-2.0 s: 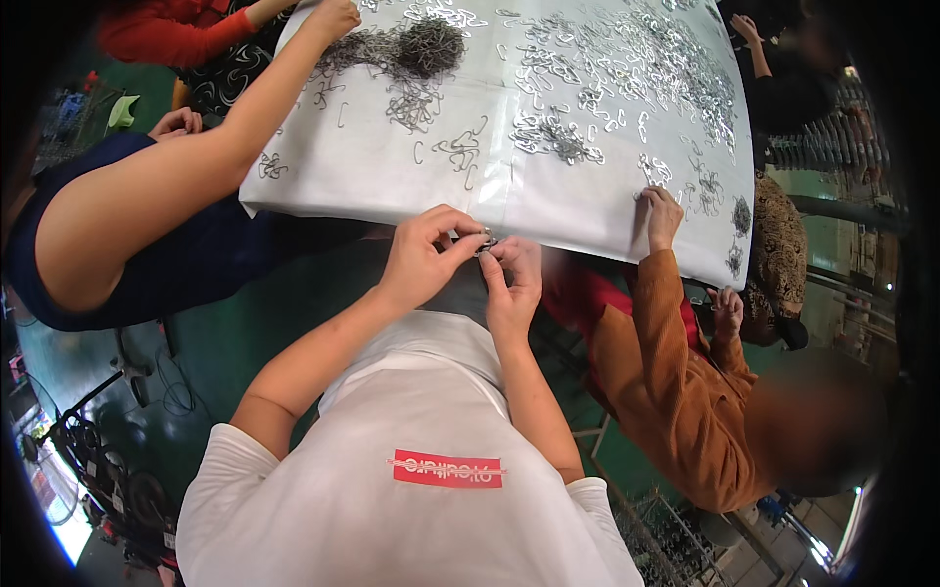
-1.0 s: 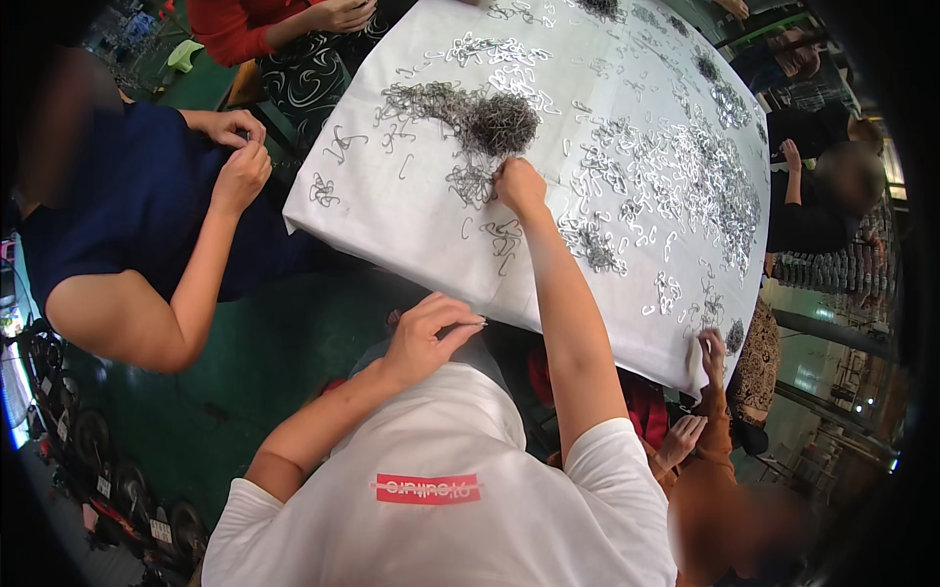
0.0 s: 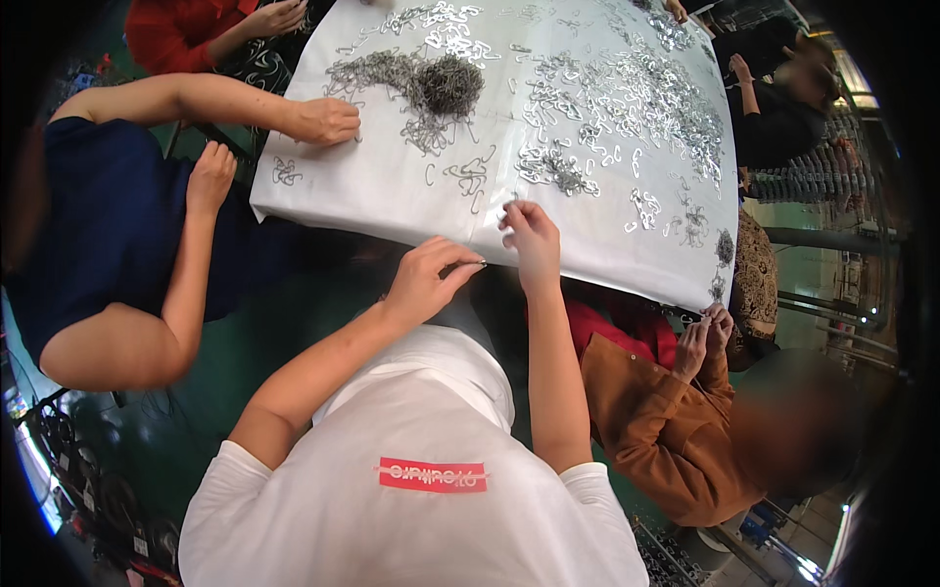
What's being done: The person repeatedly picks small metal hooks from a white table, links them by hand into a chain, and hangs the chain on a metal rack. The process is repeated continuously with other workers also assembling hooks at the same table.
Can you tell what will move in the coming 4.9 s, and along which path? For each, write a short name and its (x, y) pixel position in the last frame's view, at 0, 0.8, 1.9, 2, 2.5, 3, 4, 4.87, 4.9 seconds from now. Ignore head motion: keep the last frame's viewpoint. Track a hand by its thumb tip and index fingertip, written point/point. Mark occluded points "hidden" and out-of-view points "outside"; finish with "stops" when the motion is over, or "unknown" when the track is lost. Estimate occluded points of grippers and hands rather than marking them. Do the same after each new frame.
long chain of linked metal hooks: (483, 264) (501, 261) (490, 260) (488, 262) (481, 255) (478, 249) (512, 259) (494, 257) (493, 256)
left hand: (473, 268)/(476, 259) (493, 210)/(497, 201) (489, 242)/(489, 190) (486, 248)/(488, 196) (468, 256)/(473, 226) (466, 256)/(472, 245) (510, 182)/(512, 173) (492, 240)/(493, 233) (490, 245)/(491, 238)
right hand: (510, 207)/(506, 207) (514, 266)/(519, 266) (492, 268)/(495, 266) (489, 267)/(492, 265) (483, 154)/(487, 153) (488, 166)/(491, 170) (524, 266)/(529, 264) (496, 267)/(499, 264) (493, 268)/(497, 265)

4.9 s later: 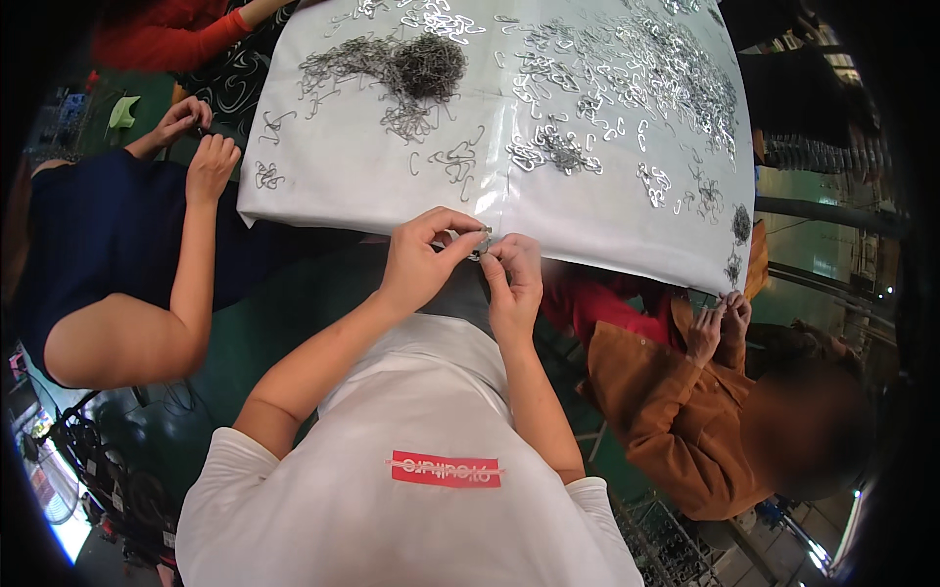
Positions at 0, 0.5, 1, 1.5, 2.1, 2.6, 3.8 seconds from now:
long chain of linked metal hooks: (480, 247) (457, 245) (453, 240) (475, 247) (498, 263) (486, 259) (475, 251)
left hand: (475, 235)/(477, 228) (446, 254)/(447, 243) (444, 248)/(445, 237) (461, 252)/(462, 244) (480, 263)/(483, 253) (506, 141)/(522, 135) (467, 247)/(470, 240)
right hand: (482, 258)/(486, 255) (465, 135)/(470, 135) (448, 116)/(452, 117) (500, 231)/(495, 227) (507, 265)/(511, 259) (494, 284)/(501, 276) (471, 260)/(475, 257)

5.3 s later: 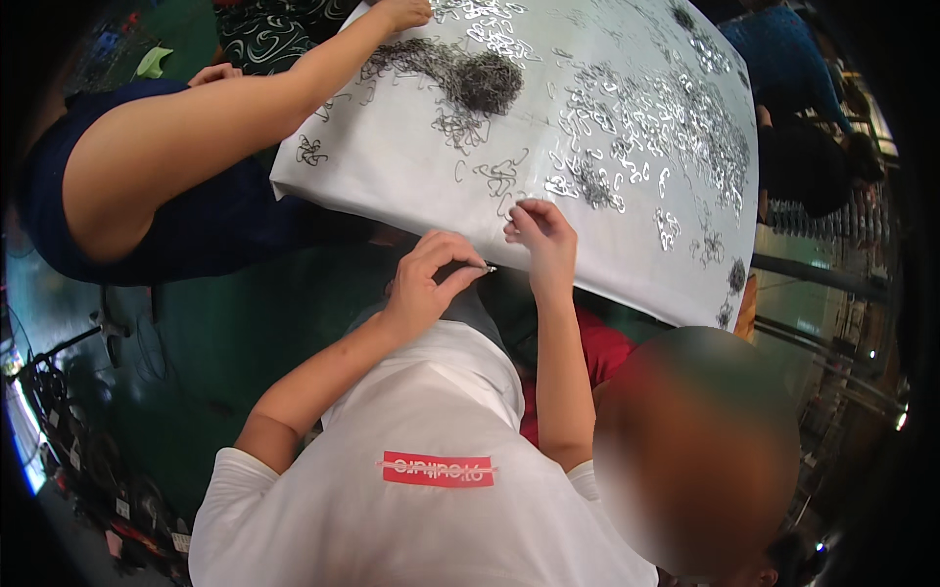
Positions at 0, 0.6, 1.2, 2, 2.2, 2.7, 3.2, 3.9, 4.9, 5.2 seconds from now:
long chain of linked metal hooks: (489, 269) (503, 277) (499, 295) (486, 285) (473, 283) (434, 280) (397, 267) (353, 261) (233, 492) (253, 576)
left hand: (475, 272)/(474, 262) (500, 285)/(503, 276) (545, 156)/(545, 148) (506, 210)/(514, 184) (485, 262)/(494, 227) (415, 299)/(424, 288) (370, 293)/(370, 280) (306, 329)/(281, 319) outside outside
right hand: (517, 210)/(517, 207) (528, 283)/(535, 280) (532, 312)/(547, 309) (509, 306)/(518, 302) (484, 304)/(491, 299) (502, 232)/(504, 226) (520, 141)/(526, 144) (300, 305)/(299, 301) outside outside

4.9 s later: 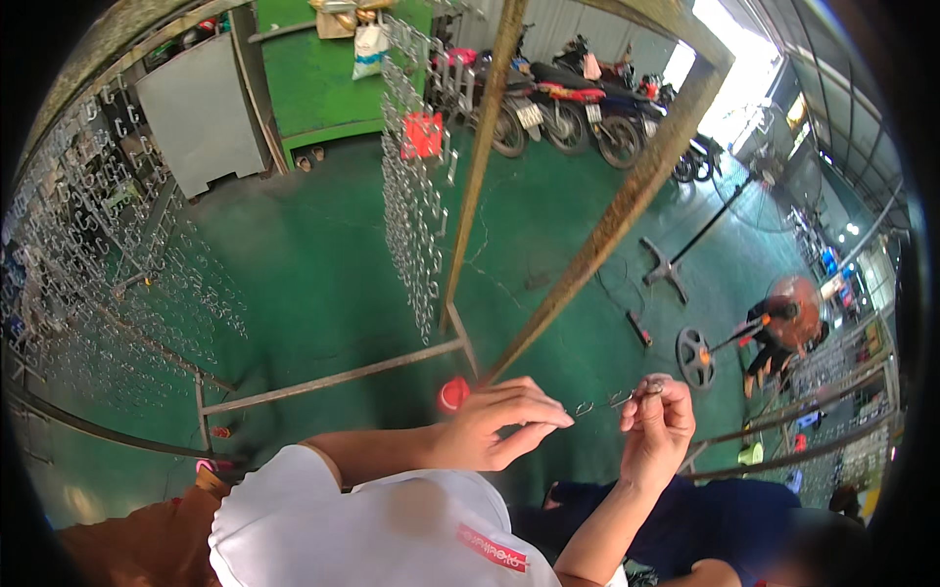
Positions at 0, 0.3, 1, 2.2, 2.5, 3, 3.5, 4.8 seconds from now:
long chain of linked metal hooks: (590, 406) (558, 306) (474, 170) (433, 144) (437, 135) (436, 165) (425, 167) (432, 183)
left hand: (551, 425)/(567, 416) (462, 369)/(474, 363) (342, 386)/(341, 377) (334, 399)/(329, 390) (331, 402)/(327, 391) (335, 409)/(332, 401) (365, 421)/(364, 414) unknown
right hand: (650, 393)/(653, 388) (628, 239)/(627, 232) (514, 11)/(513, 8) outside outside (474, 40)/(480, 36) (438, 246)/(443, 241) (420, 259)/(423, 258)

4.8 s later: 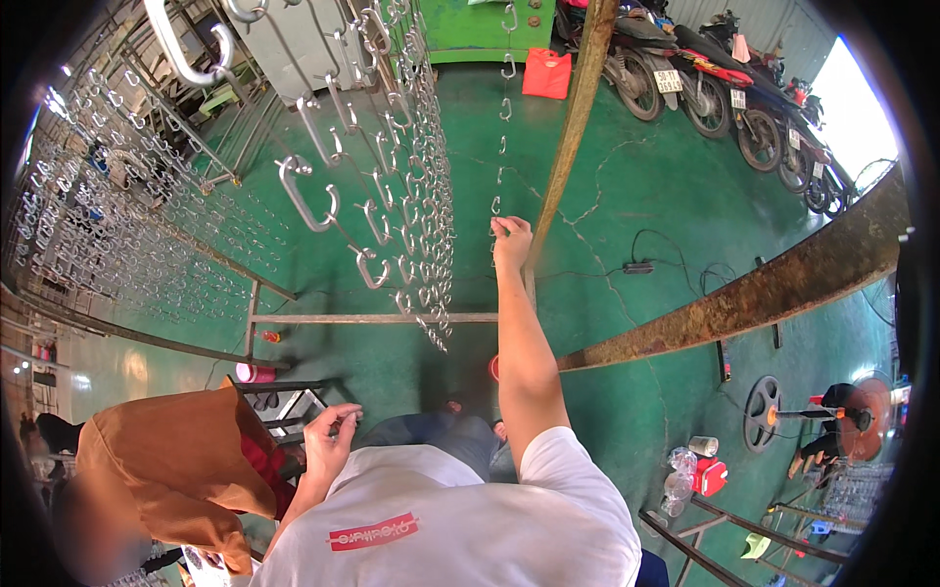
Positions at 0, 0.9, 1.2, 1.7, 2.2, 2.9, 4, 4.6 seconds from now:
short chain of linked metal hooks: (493, 247) (500, 326) (527, 459) outside outside outside outside outside
right hand: (492, 221)/(496, 221) (498, 331)/(507, 328) (519, 467)/(528, 466) outside outside outside outside outside

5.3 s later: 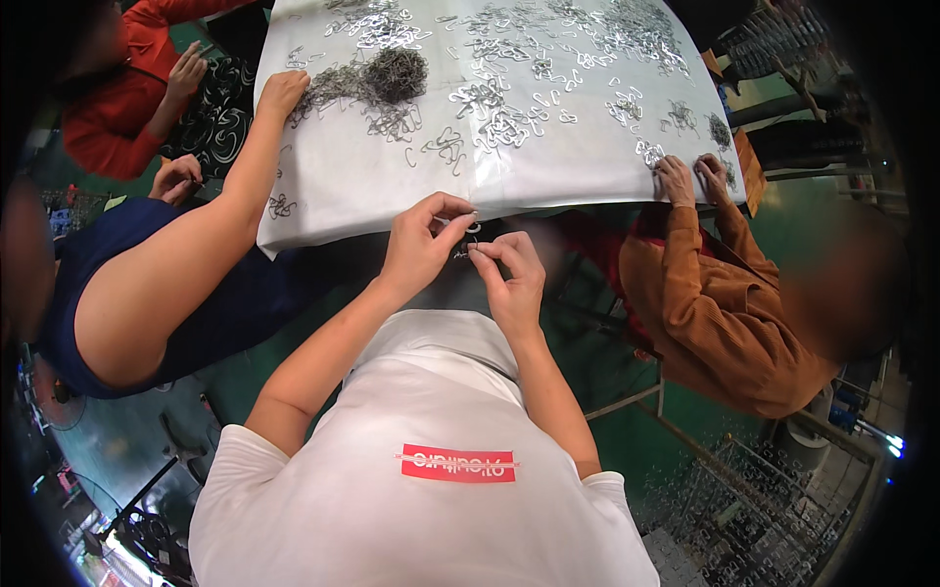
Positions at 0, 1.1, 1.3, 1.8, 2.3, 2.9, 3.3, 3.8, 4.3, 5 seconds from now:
short chain of linked metal hooks: (467, 247) (425, 233) (420, 229) (412, 234) (419, 238) (450, 243) (493, 239) (501, 244) (465, 234) (434, 230)
left hand: (467, 222)/(468, 216) (422, 244)/(419, 232) (416, 239)/(412, 226) (410, 242)/(405, 231) (411, 246)/(412, 237) (446, 245)/(445, 227) (465, 126)/(462, 120) (476, 149)/(481, 142) (455, 227)/(456, 219) (426, 240)/(424, 228)
right hand: (473, 256)/(477, 250) (392, 164)/(390, 151) (383, 149)/(375, 139) (370, 170)/(374, 162) (441, 208)/(439, 211) (466, 241)/(469, 237) (502, 263)/(505, 259) (504, 258)/(507, 254) (468, 247)/(472, 245) (426, 135)/(429, 133)

